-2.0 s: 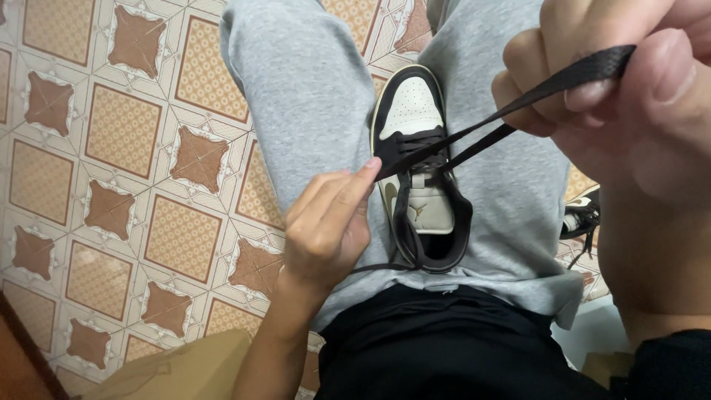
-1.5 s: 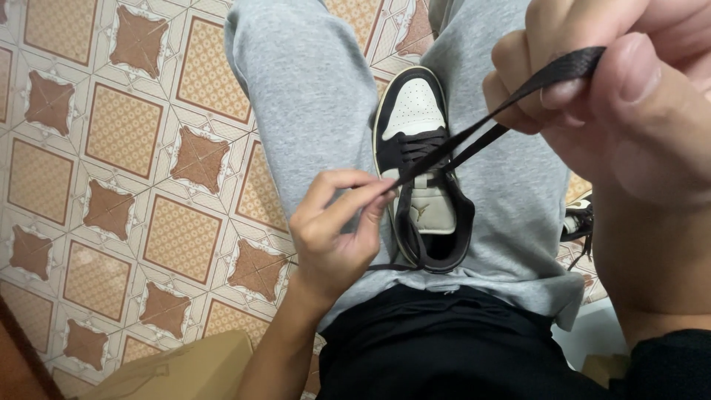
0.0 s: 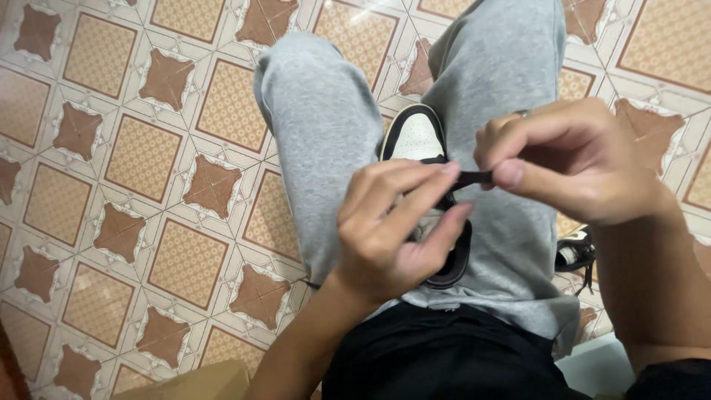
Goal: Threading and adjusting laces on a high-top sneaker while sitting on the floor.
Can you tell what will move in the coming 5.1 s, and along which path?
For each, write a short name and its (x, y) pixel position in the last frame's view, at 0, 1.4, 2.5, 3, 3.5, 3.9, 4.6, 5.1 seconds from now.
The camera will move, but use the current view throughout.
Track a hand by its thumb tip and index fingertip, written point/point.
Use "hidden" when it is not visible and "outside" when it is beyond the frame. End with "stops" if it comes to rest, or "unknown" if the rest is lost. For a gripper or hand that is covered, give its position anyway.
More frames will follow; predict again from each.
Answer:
black and white sneaker: (422, 183) (422, 183) (422, 183) (410, 180) (405, 178) (406, 175) (412, 178) (416, 177)
flat black shoelace: (473, 178) (459, 177) (496, 161) (496, 179) (494, 178) (461, 165) (477, 171) (484, 176)
left hand: (462, 202)/(453, 167) (344, 236)/(348, 228) (396, 207)/(395, 192) (402, 195)/(394, 187) (404, 191)/(396, 185) (406, 190)/(400, 186) (414, 203)/(412, 198) (417, 208)/(411, 192)
right hand: (498, 180)/(499, 194) (537, 138)/(531, 158) (640, 102)/(621, 106) (608, 140)/(591, 154) (604, 145)/(590, 160) (531, 202)/(532, 201) (427, 210)/(428, 197) (426, 206)/(427, 197)

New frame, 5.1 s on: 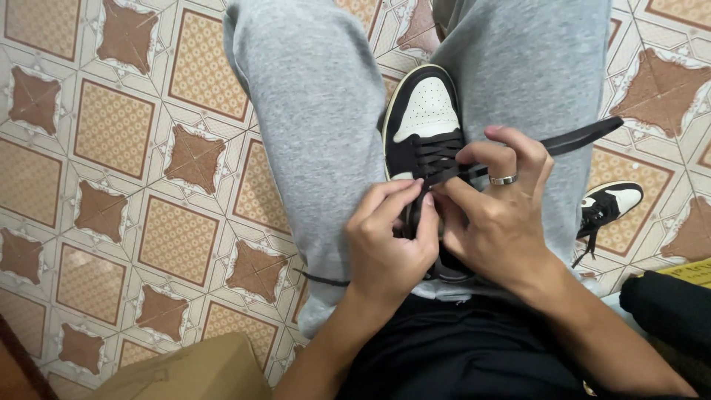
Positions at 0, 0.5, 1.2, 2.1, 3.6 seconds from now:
black and white sneaker: (429, 167) (434, 173) (432, 180) (437, 172) (448, 200)
flat black shoelace: (511, 161) (492, 171) (481, 190) (468, 161) (487, 205)
right hand: (437, 195)/(439, 186) (518, 221)/(514, 221) (568, 254)/(559, 246) (450, 182)/(457, 182) (667, 306)/(675, 321)

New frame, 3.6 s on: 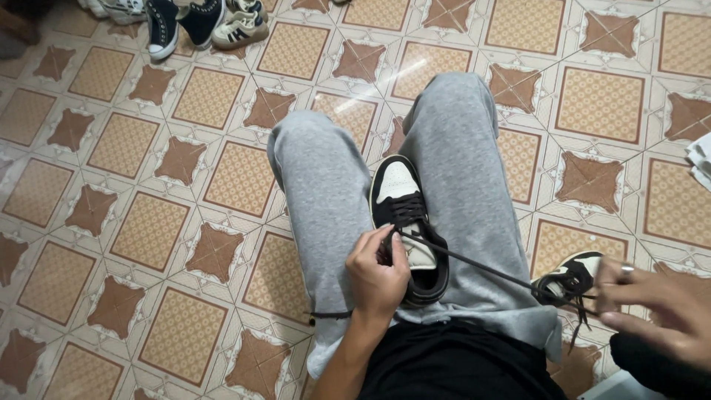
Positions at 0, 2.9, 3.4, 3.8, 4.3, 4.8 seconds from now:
flat black shoelace: (455, 257) (345, 259) (313, 243) (295, 234) (376, 244) hidden
left hand: (395, 238)/(392, 227) (128, 340)/(137, 317) unknown
right hand: (606, 318)/(622, 334) (425, 259)/(423, 256) (424, 266)/(436, 277) (425, 270)/(437, 279) (430, 279)/(435, 280) (443, 280)/(450, 282)

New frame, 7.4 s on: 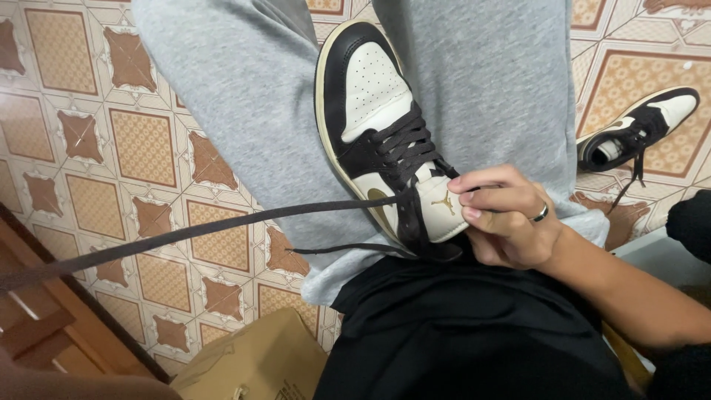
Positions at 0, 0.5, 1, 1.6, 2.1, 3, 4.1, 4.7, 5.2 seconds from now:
black and white sneaker: (391, 142) (376, 146) (380, 141) (377, 131) (368, 137) (367, 142) (370, 157) (379, 152) (380, 159)
flat black shoelace: hidden (340, 210) (351, 209) (313, 214) (288, 184) (343, 194) (318, 192) (343, 181) (344, 181)
right hand: (459, 206)/(459, 207) (445, 219)/(447, 222) (443, 219)/(442, 221) (411, 200)/(412, 203) (406, 159)/(398, 144) (394, 150)/(401, 142) (399, 153)/(395, 141) (410, 153)/(406, 144) (436, 175)/(418, 164)

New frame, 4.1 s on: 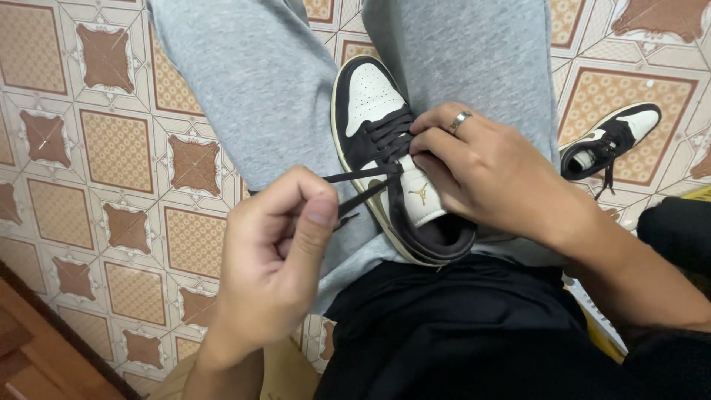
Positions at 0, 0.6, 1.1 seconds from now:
flat black shoelace: (364, 187) (382, 178) (379, 179)
left hand: (336, 203)/(337, 233) (374, 208)/(373, 206) (381, 192)/(381, 198)
right hand: (422, 155)/(420, 144) (431, 156)/(428, 147) (452, 178)/(436, 167)

